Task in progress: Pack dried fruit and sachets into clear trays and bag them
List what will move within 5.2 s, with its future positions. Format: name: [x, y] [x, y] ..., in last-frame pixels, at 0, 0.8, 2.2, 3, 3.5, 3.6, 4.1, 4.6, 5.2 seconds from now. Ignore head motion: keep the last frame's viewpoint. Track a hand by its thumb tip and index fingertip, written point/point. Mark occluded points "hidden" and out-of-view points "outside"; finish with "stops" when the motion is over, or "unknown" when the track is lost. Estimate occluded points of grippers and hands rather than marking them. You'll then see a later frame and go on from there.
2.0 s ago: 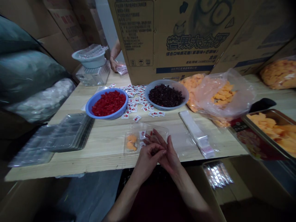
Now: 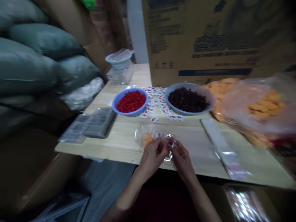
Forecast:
clear tray filled with dried fruit and sachets: [156, 141] [156, 141] [156, 138] [165, 155] [164, 150] [165, 150] [153, 143] [148, 141] [149, 142]
clear plastic lid: [164, 143] [157, 135] [156, 137] [165, 154] [164, 149] [165, 149] [153, 143] [148, 141] [149, 142]
clear plastic lid: [147, 136] [125, 143] [118, 133] stops
clear plastic bag: hidden hidden hidden hidden hidden hidden [193, 145] [189, 142] [188, 142]
left hand: [164, 146]/[164, 150] [122, 141]/[124, 135] [143, 130]/[143, 126] [151, 148]/[152, 142] [153, 148]/[155, 144] [155, 151]/[156, 145] [149, 148]/[148, 141] [144, 147]/[143, 141] [144, 148]/[143, 141]
right hand: [170, 145]/[168, 137] [172, 141]/[171, 134] [171, 133]/[170, 128] [182, 147]/[185, 136] [181, 148]/[181, 137] [180, 148]/[180, 138] [200, 152]/[198, 146] [180, 148]/[183, 147] [185, 149]/[182, 146]

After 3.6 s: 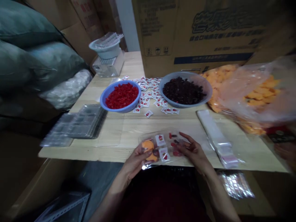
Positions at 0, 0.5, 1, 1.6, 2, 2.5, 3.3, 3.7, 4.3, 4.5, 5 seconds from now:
clear tray filled with dried fruit and sachets: [162, 148] [148, 141] [143, 139] [144, 140] [146, 140] [160, 142] [165, 152] [164, 152] [167, 148] [168, 147] [164, 142]
clear plastic lid: [162, 147] [148, 140] [144, 138] [144, 140] [146, 139] [160, 142] [165, 151] [165, 151] [168, 146] [168, 146] [164, 142]
clear plastic bag: hidden [192, 141] [186, 137] [186, 137] [186, 139] [190, 140] [193, 144] [192, 142] [194, 142] [195, 139] [195, 138]
left hand: [151, 151]/[152, 143] [144, 147]/[143, 138] [139, 146]/[138, 140] [139, 147]/[138, 139] [141, 146]/[139, 139] [155, 146]/[153, 140] [159, 155]/[155, 146] [158, 154]/[157, 148] [161, 148]/[159, 143] [162, 148]/[161, 144] [159, 147]/[157, 141]
right hand: [178, 146]/[178, 133] [199, 148]/[197, 141] [178, 144]/[180, 142] [182, 144]/[179, 141] [179, 142]/[185, 147] [188, 140]/[190, 145] [188, 141]/[188, 144] [187, 141]/[188, 144] [191, 146]/[188, 147] [188, 146]/[185, 148] [190, 145]/[189, 147]

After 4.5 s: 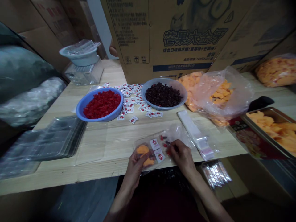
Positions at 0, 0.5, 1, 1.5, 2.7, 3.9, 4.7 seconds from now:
clear tray filled with dried fruit and sachets: [155, 150] [151, 147] [157, 155] [159, 155] [161, 155] [165, 157] [167, 150]
clear plastic lid: [155, 149] [151, 146] [157, 154] [159, 154] [161, 154] [165, 156] [167, 149]
clear plastic bag: [178, 139] [178, 138] [178, 140] [175, 143] [182, 144] [184, 145] [171, 146]
left hand: [149, 153]/[148, 149] [146, 152]/[144, 147] [153, 158]/[152, 154] [154, 157]/[152, 153] [156, 160]/[154, 156] [160, 161]/[159, 154] [154, 167]/[156, 165]
right hand: [173, 146]/[171, 148] [174, 145]/[174, 147] [171, 140]/[170, 139] [164, 142]/[163, 145] [176, 156]/[173, 160] [169, 138]/[168, 139] [158, 153]/[157, 157]

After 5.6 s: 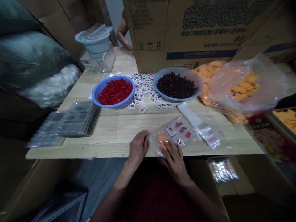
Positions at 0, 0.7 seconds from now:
left hand: [148, 137]/[150, 138] [156, 161]/[152, 137]
right hand: [166, 158]/[160, 149] [179, 161]/[173, 153]

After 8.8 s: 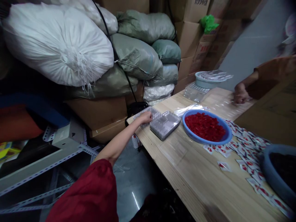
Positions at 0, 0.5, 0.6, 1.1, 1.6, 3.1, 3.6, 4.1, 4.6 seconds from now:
clear compartment tray: [148, 115] [149, 116] [150, 115] [198, 157] [226, 207] [238, 210] [235, 207] stops
red dried fruit piece: hidden hidden hidden hidden hidden [249, 214] [258, 219] stops
red dried fruit piece: hidden hidden hidden hidden hidden hidden hidden [206, 126] [270, 220]
left hand: [154, 119]/[151, 120] [148, 116]/[149, 116] [147, 113]/[148, 113] [181, 152]/[179, 156] [204, 130]/[205, 129] [246, 182]/[251, 186] [201, 132]/[200, 129] [206, 127]/[204, 125] [261, 214]/[264, 217]

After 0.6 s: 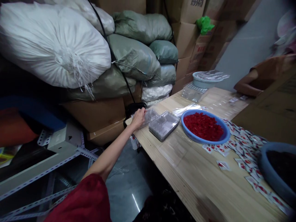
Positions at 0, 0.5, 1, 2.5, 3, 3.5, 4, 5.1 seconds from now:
clear compartment tray: [149, 115] [198, 157] [226, 206] [238, 209] [235, 206] stops
red dried fruit piece: hidden hidden hidden [249, 213] [258, 217] stops
red dried fruit piece: hidden hidden hidden hidden hidden [205, 125] [270, 218] outside
left hand: [146, 113]/[147, 114] [181, 153]/[180, 156] [203, 130]/[204, 129] [246, 181]/[251, 184] [200, 132]/[199, 129] [205, 126]/[203, 124] [261, 212]/[264, 215] [216, 131]/[216, 129]

